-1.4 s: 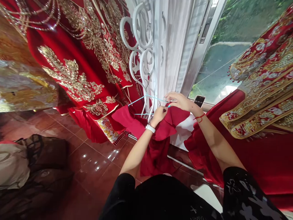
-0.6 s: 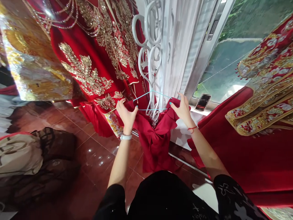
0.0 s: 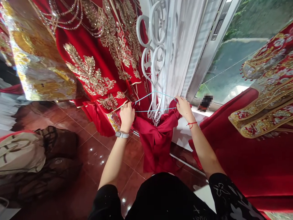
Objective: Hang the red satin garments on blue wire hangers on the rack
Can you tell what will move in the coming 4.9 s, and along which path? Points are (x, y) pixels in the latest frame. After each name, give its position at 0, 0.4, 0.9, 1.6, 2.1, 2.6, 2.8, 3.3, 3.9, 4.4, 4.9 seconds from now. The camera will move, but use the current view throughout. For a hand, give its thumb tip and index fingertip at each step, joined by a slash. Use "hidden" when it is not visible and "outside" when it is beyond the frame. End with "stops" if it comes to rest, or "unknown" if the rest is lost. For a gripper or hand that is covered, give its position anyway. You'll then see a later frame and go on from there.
red satin dress: (156, 136) (155, 133) (155, 142) (153, 149) (153, 150) (154, 152) (154, 151) (156, 151) (164, 151) (164, 148) (164, 142)
blue wire hanger: (154, 101) (154, 102) (146, 100) stops
left hand: (132, 109)/(132, 104) (122, 106)/(123, 102) unknown
right hand: (178, 104)/(173, 99) (182, 99)/(176, 95) (174, 109)/(173, 111) (162, 119)/(160, 120) (161, 117)/(162, 117) (167, 117)/(170, 119) (163, 118)/(167, 117) (178, 128)/(175, 124) (185, 126)/(192, 117) (184, 124)/(201, 114) (187, 115)/(205, 109)

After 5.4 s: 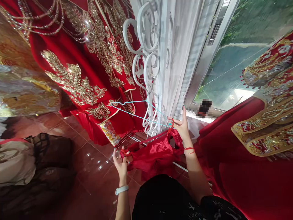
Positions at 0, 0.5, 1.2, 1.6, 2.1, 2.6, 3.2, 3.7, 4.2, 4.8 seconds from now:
red satin dress: (155, 155) (150, 160) (154, 158) (155, 156) (156, 154) (155, 152) (155, 152) (154, 152) (155, 154) (156, 154)
blue wire hanger: (144, 111) (142, 114) (144, 119) (149, 120) (154, 118) (151, 117) (151, 115) (149, 116) (150, 117) (151, 119)
left hand: (127, 154)/(113, 149) (118, 159)/(102, 157) (116, 155)/(112, 154) (114, 136)/(105, 129) (130, 120)/(129, 109) (129, 126)/(133, 109) (130, 119)/(138, 108) (125, 121)/(133, 111) (125, 122)/(133, 117) (127, 121)/(134, 106)
right hand: (169, 122)/(185, 109) (167, 124)/(165, 109) (169, 115)/(169, 120) (174, 111)/(175, 116) (176, 109)/(179, 114) (173, 107)/(171, 108) stops

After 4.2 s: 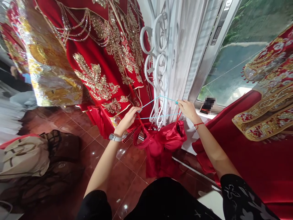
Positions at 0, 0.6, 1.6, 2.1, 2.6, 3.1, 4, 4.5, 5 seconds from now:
left hand: (135, 115)/(141, 110) (137, 114)/(143, 100) (140, 131)/(142, 128) (142, 140)/(144, 140) (140, 140)/(139, 141) (126, 122)/(127, 120) (143, 115)/(143, 111) (142, 110)/(141, 111) (143, 110)/(142, 111)
right hand: (178, 104)/(176, 105) (178, 104)/(176, 105) (155, 110)/(150, 107) (139, 109)/(138, 111) (142, 111)/(138, 111) (153, 123)/(147, 117) (179, 117)/(181, 109) (181, 127)/(183, 128) unknown

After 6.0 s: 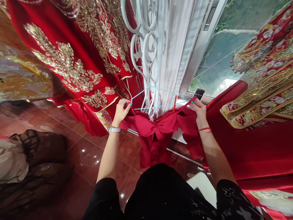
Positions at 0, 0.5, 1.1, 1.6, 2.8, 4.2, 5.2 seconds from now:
left hand: (131, 104)/(131, 105) (132, 105)/(132, 106) (132, 106)/(133, 106) (123, 121)/(122, 117) (134, 104)/(132, 100) stops
right hand: (190, 103)/(192, 99) (191, 98)/(192, 94) (177, 96)/(175, 91) (134, 109)/(130, 105) (164, 104)/(161, 100) (181, 96)/(183, 100) (174, 93)/(172, 91)

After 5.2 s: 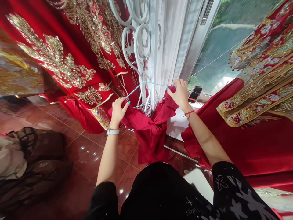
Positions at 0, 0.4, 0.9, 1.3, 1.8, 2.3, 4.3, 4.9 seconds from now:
red satin dress: (151, 128) (151, 128) (148, 135) (148, 127) (149, 130) (148, 129) (150, 146) (152, 144)
blue wire hanger: (146, 94) (147, 94) (145, 93) (146, 94) (145, 94) (145, 94) (139, 91) (139, 91)
left hand: (129, 101)/(128, 98) (129, 102)/(128, 98) (128, 106)/(123, 98) (167, 152)/(173, 149) (130, 111)/(122, 103) (120, 103)/(118, 94) (119, 133)/(124, 130) (119, 141)/(124, 136)
right hand: (170, 90)/(169, 88) (172, 96)/(168, 85) (147, 118)/(141, 109) (115, 205)/(116, 205) (165, 102)/(168, 93) (171, 97)/(167, 91) (172, 120)/(172, 122) (178, 114)/(178, 114)

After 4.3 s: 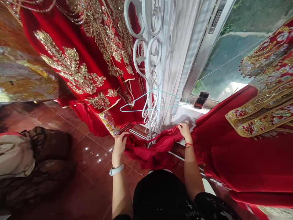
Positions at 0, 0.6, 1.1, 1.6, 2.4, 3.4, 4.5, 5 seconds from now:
red satin dress: (155, 152) (156, 150) (161, 149) (159, 144) (156, 143) (156, 139) (154, 143) (152, 145)
left hand: (125, 138)/(129, 134) (124, 145)/(129, 141) (131, 151)/(134, 151) (134, 151)/(137, 153) (120, 128)/(114, 126) (131, 110)/(127, 97) (123, 125)/(121, 123) (133, 111)/(127, 99)
right hand: (178, 126)/(178, 128) (184, 120)/(184, 120) (186, 115)/(186, 111) (169, 108)/(168, 110) (177, 102)/(178, 102) (177, 99)/(177, 101) (134, 114)/(133, 115) (135, 116)/(133, 116)

